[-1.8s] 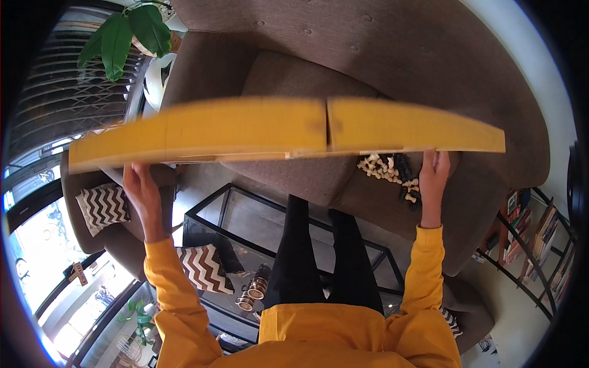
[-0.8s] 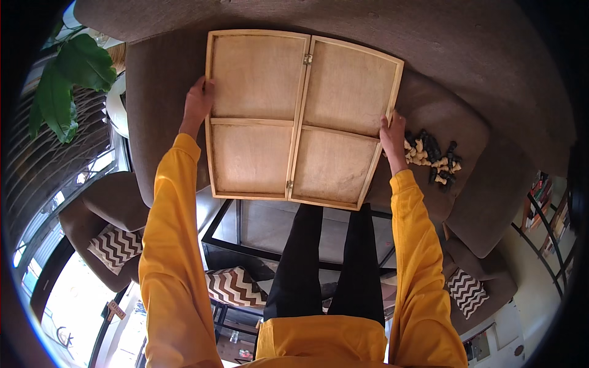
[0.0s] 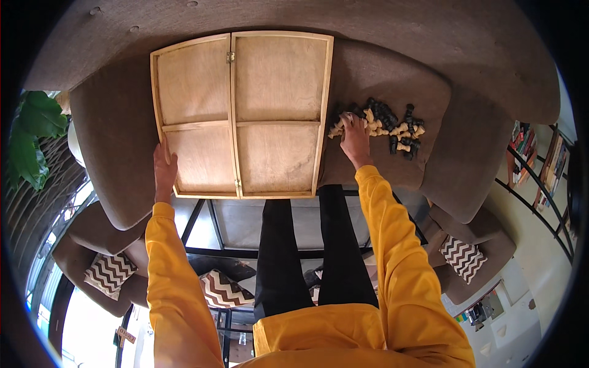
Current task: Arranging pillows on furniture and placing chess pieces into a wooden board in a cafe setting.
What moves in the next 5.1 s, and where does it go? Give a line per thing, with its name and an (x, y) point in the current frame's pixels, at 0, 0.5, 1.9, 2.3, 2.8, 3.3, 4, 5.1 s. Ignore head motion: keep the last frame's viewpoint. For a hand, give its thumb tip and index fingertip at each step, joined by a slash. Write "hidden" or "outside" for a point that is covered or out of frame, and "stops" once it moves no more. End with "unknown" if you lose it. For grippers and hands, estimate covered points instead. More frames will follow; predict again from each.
cream chess king: hidden (354, 122) (299, 117) stops
cream chess queen: hidden hidden hidden (347, 130) (308, 98) (291, 103) (301, 100) (301, 100)
cream chess pawn: (335, 132) (335, 132) (335, 132) (335, 132) (335, 132) (335, 132) (335, 132) (329, 146)
left hand: (173, 153)/(162, 137) (177, 152)/(173, 144) (235, 140)/(227, 139) stops
right hand: (346, 129)/(345, 115) (351, 137)/(348, 124) (345, 149)/(346, 134) (342, 138)/(342, 132) (311, 101)/(320, 94) (291, 100)/(293, 96) (345, 104)/(341, 92) (335, 147)/(333, 139)

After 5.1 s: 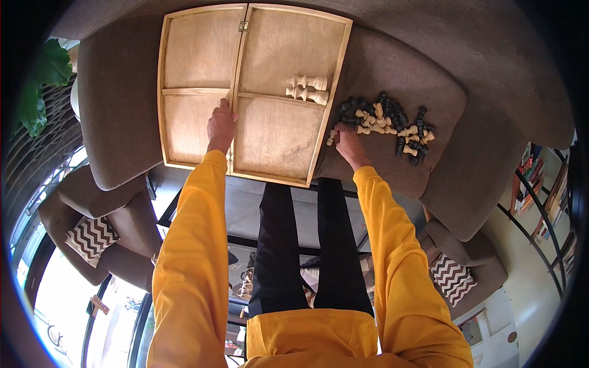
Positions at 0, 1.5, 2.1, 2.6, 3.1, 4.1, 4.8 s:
cream chess pawn: (332, 136) (320, 68) (325, 69) stops
cream chess pawn: (363, 130) (363, 130) (363, 130) (358, 130) (348, 121) (320, 59) (328, 57)
right hand: (338, 138)/(338, 130) (313, 85)/(314, 69) (365, 104)/(369, 96) (355, 138)/(355, 128) (349, 121)/(348, 114) (332, 64)/(324, 54) (335, 60)/(335, 54)

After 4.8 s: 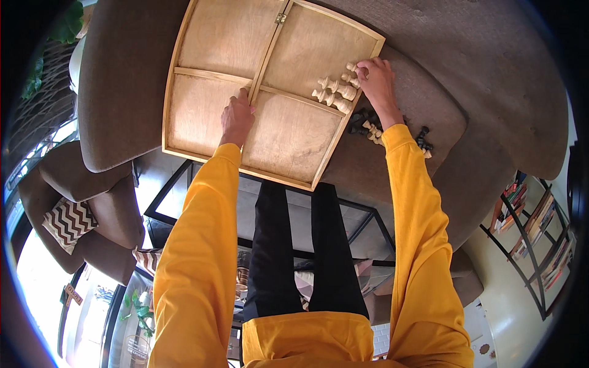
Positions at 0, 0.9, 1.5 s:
right hand: (360, 71)/(361, 65) (332, 100)/(340, 73) (330, 112)/(328, 83)

